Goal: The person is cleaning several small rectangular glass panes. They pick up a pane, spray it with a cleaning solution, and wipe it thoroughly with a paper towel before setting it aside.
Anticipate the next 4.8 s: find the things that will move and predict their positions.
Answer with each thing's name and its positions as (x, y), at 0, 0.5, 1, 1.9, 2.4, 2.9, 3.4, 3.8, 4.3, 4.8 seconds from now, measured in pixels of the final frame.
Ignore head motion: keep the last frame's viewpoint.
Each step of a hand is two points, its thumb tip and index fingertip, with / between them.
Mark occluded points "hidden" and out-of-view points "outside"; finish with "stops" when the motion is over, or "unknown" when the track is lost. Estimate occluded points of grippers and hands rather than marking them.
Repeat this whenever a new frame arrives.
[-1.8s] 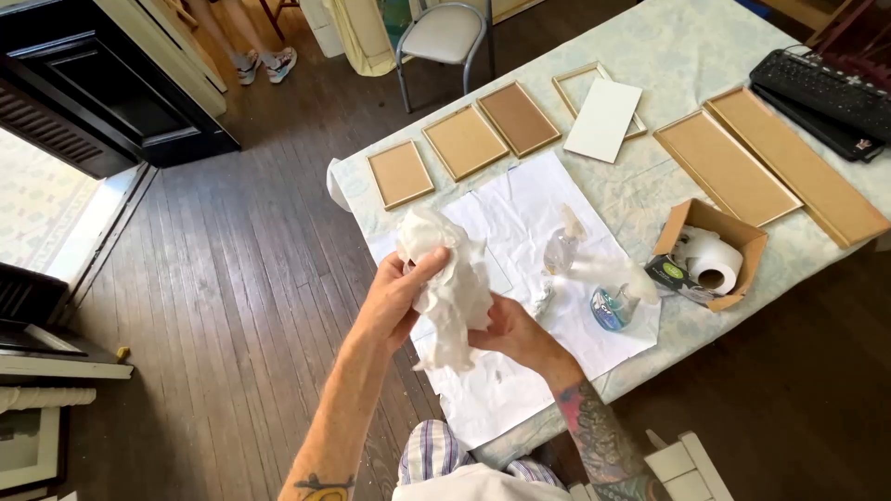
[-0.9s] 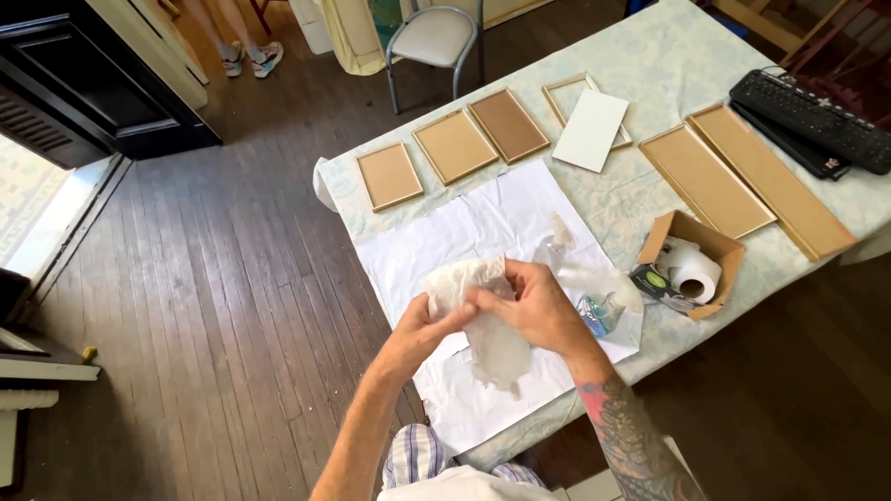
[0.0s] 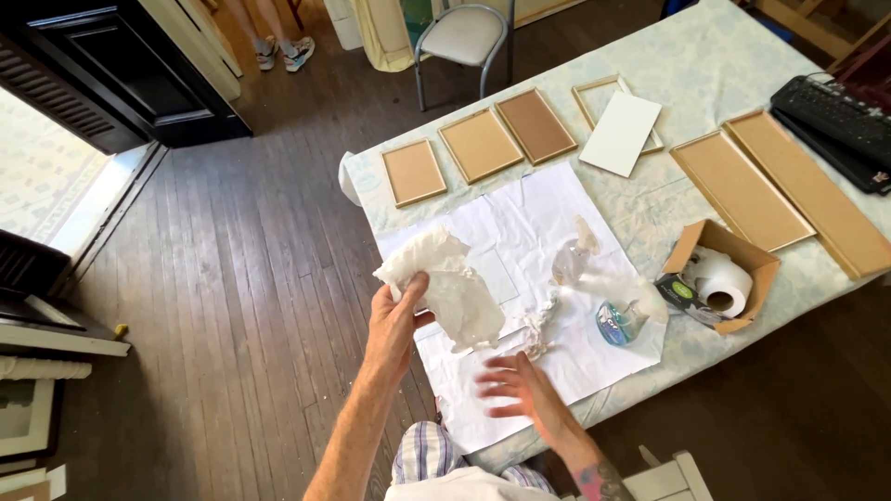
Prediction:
large white paper towel: (445, 285) (449, 334) (449, 347) (421, 384) (397, 333) (396, 318) (397, 337) (400, 331) (384, 326) (378, 348)
rectangular glass pane: (476, 284) (476, 284) (476, 284) (476, 284) (476, 284) (465, 300) (457, 303) (455, 304) (435, 306) (420, 319)
left hand: (423, 275)/(428, 269) (430, 318)/(437, 315) (428, 326)/(433, 324) (416, 387)/(425, 381) (398, 341)/(389, 343) (404, 316)/(401, 323) (388, 335)/(390, 341) (394, 329)/(402, 328) (381, 324)/(386, 328) (375, 344)/(382, 344)
right hand: (521, 355)/(483, 363) (486, 330)/(465, 342) (464, 376)/(460, 357) (436, 387)/(411, 365) (454, 314)/(475, 294) (493, 299)/(510, 276) (482, 306)/(491, 279) (486, 310)/(493, 282) (566, 255)/(605, 252) (565, 231)/(565, 229)

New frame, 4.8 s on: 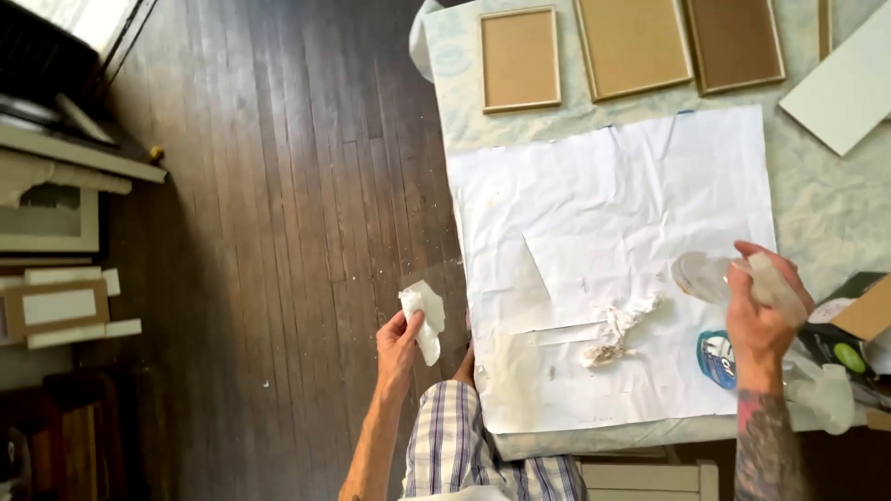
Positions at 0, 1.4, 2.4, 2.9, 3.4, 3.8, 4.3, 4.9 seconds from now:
clear unlabeled spray bottle: (731, 281) (533, 391) (668, 224) stops
small crumpled paper towel wad: (617, 321) (617, 321) (617, 321) (619, 323) (549, 264) (524, 250) (527, 258) (524, 244)
left hand: (421, 313)/(429, 309) (391, 323)/(404, 312) (397, 320)/(408, 310) (401, 314)/(412, 305) (399, 316)/(412, 308) (403, 301)/(402, 309) (403, 301)/(402, 309) (385, 304)/(402, 308)
right hand: (740, 260)/(740, 254) (526, 406)/(538, 403) (666, 201)/(669, 191) (611, 329)/(631, 326) (554, 263)/(549, 251) (532, 254)/(529, 236) (523, 263)/(517, 248) (521, 251)/(518, 244)

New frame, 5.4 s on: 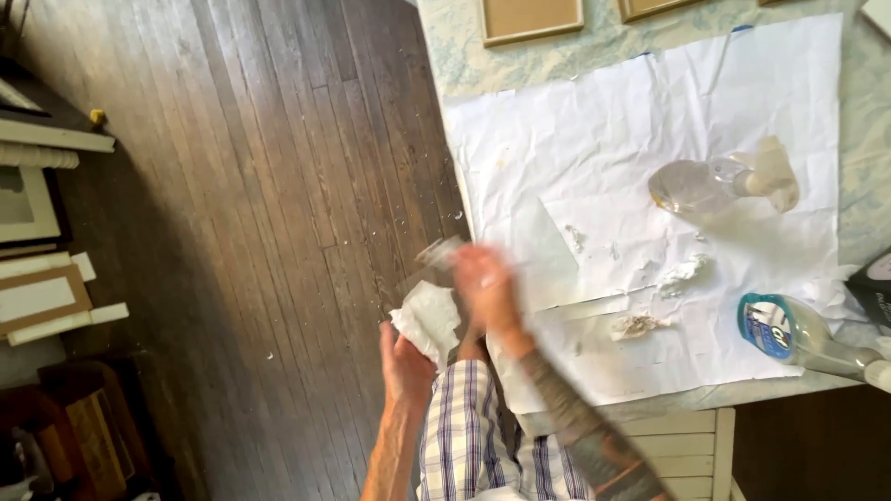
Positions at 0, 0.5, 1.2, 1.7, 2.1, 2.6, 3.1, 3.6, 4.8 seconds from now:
small crumpled paper towel wad: (440, 255) (390, 335) (483, 304) (453, 349) (457, 334) (488, 265) (532, 219) (524, 218) (569, 248)
left hand: (383, 322)/(418, 306) (393, 338)/(417, 321) (404, 327)/(420, 314) (398, 331)/(412, 325) (399, 324)/(412, 311) (397, 326)/(421, 311) (389, 325)/(421, 307) (393, 330)/(427, 310) (389, 333)/(433, 309)
right hand: (459, 262)/(455, 254) (407, 341)/(397, 337) (492, 302)/(488, 300) (469, 364)/(467, 354) (466, 354)/(456, 339) (493, 267)/(493, 255) (531, 224)/(527, 216) (528, 223)/(521, 214) (575, 268)/(569, 256)

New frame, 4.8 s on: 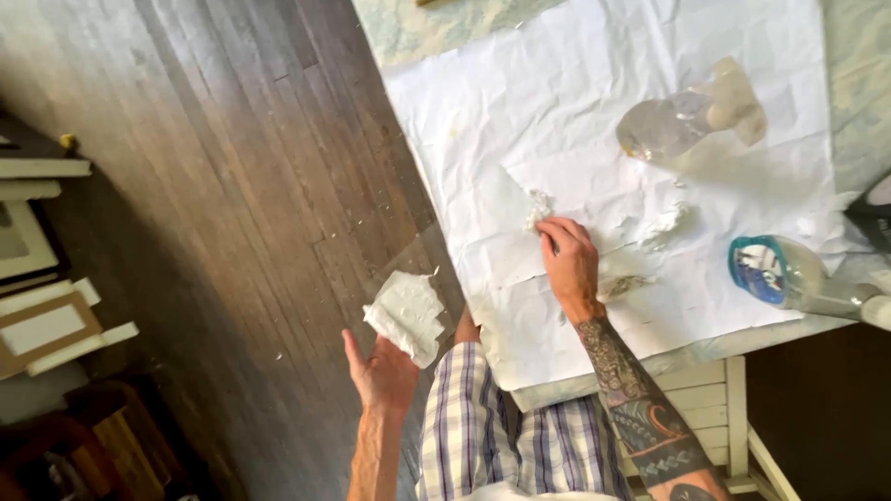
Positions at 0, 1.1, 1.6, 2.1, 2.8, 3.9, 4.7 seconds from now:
large white paper towel: (406, 315) (405, 320) (401, 316) (401, 315) (398, 310) (385, 280) (429, 325)
rectangular glass pane: (462, 257) (455, 265) (456, 257) (455, 260) (455, 259) (469, 250) (478, 274)
small crumpled paper towel wad: (539, 216) (510, 191) (499, 264) (304, 363) (323, 381) (593, 272) (596, 239)
left hand: (349, 331)/(399, 299) (330, 344)/(397, 311) (353, 336)/(394, 308) (358, 329)/(333, 319) (343, 370)/(339, 343) (356, 318)/(370, 301) (414, 350)/(428, 333)
right hand: (546, 235)/(538, 224) (493, 198)/(495, 191) (484, 276)/(482, 265) (329, 340)/(318, 336) (370, 345)/(361, 334) (611, 279)/(611, 264) (612, 241)/(629, 213)

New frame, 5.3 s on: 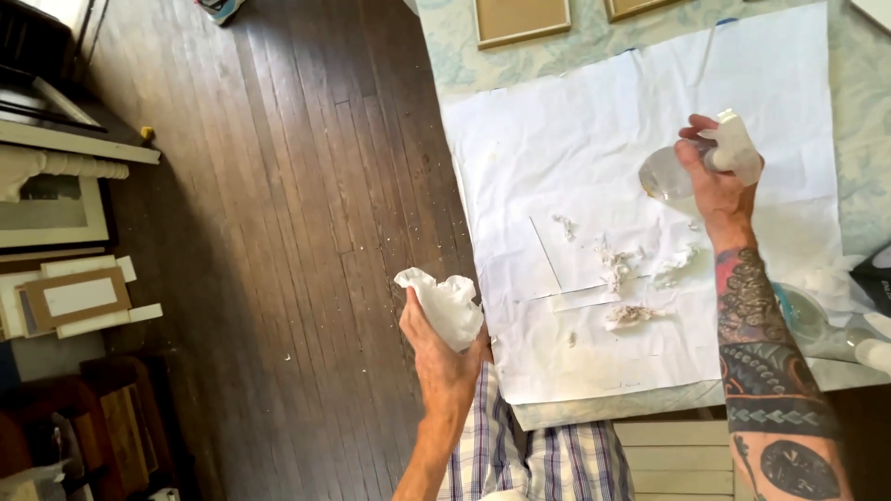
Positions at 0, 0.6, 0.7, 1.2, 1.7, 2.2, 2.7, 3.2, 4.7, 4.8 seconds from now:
large white paper towel: (445, 306) (433, 312) (439, 307) (423, 316) (432, 317) (440, 317) (435, 322) (441, 322) (429, 315) (427, 316)
rectangular glass pane: (490, 271) (487, 284) (490, 281) (490, 287) (485, 289) (481, 288) (487, 287) (496, 287) (472, 281) (469, 281)
clear unlabeled spray bottle: (696, 167) (693, 268) (684, 292) (601, 376) (566, 383) (572, 411) (671, 425) (695, 221) (672, 188) (672, 188)
small crumpled paper towel wad: (614, 267) (614, 267) (614, 267) (614, 267) (614, 267) (614, 267) (614, 267) (614, 267) (541, 229) (523, 237)
left hand: (484, 326)/(406, 289) (482, 331)/(396, 301) (476, 326)/(405, 295) (411, 332)/(416, 315) (436, 333)/(430, 311) (429, 326)/(440, 309) (394, 333)/(423, 309) (373, 319)/(430, 303) (363, 308)/(428, 298) (362, 310)/(427, 298)
right hand: (683, 140)/(690, 124) (675, 248)/(672, 237) (666, 277)/(665, 260) (594, 374)/(589, 360) (555, 400)/(562, 394) (562, 429)/(570, 430) (650, 416)/(658, 428) (690, 199)/(692, 190) (529, 238)/(525, 226) (511, 247)/(506, 235)

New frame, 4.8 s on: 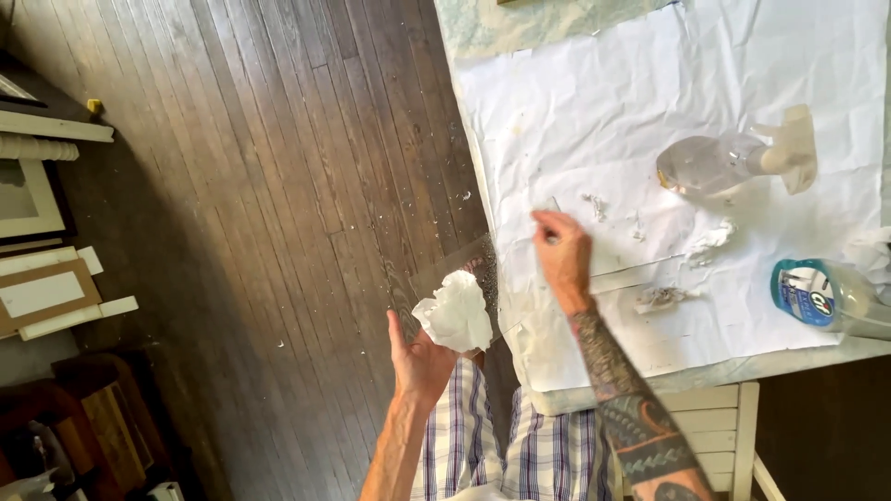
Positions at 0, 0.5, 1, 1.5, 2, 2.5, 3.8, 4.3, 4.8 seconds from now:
large white paper towel: (454, 312) (456, 310) (454, 295) (453, 312) (448, 314) (454, 315) (460, 321) (444, 314) (430, 308)
small crumpled paper towel wad: (543, 216) (469, 228) (421, 311) (559, 235) (518, 277) (432, 371) (558, 198) (541, 188) (424, 273)
right hand: (535, 229)/(530, 215) (498, 259)/(491, 240) (440, 340)/(429, 324) (560, 261)/(554, 247) (540, 298)/(533, 289) (456, 398)/(439, 387) (564, 208)/(567, 200) (554, 197)/(550, 185) (440, 285)/(433, 272)

